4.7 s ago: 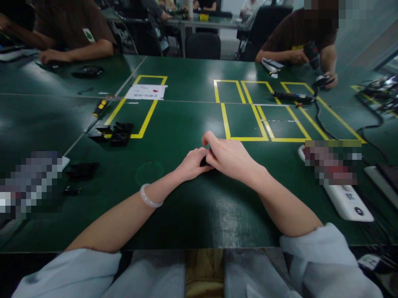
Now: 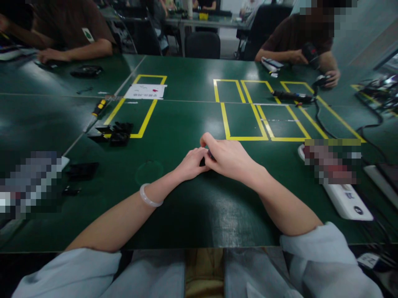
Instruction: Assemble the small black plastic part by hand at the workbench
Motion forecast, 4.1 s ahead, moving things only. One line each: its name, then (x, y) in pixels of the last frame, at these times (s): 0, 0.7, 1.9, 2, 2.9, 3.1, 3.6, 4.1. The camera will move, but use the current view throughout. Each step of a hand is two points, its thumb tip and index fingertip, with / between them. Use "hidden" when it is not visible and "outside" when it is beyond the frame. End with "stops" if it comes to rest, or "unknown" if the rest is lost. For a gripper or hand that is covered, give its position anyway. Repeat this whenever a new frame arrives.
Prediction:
right hand: (208, 153)/(202, 146) (207, 151)/(207, 150) (204, 149)/(201, 148) (199, 150)/(201, 149) (205, 146)/(204, 146) (200, 148)/(206, 148) (200, 151)/(207, 153) (199, 150)/(206, 154)

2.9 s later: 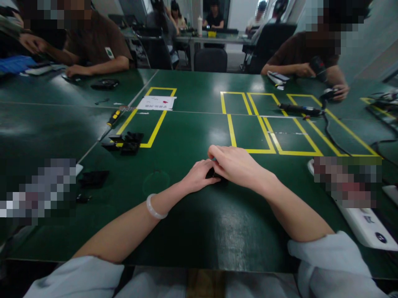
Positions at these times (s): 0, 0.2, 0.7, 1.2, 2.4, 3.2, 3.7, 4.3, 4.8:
right hand: (213, 160)/(211, 160) (208, 161)/(213, 161) (208, 165)/(214, 166) (208, 164)/(214, 168) (214, 157)/(218, 158) (217, 158)/(215, 157) (216, 159)/(215, 157) (213, 161)/(215, 158) (213, 162)/(214, 160)

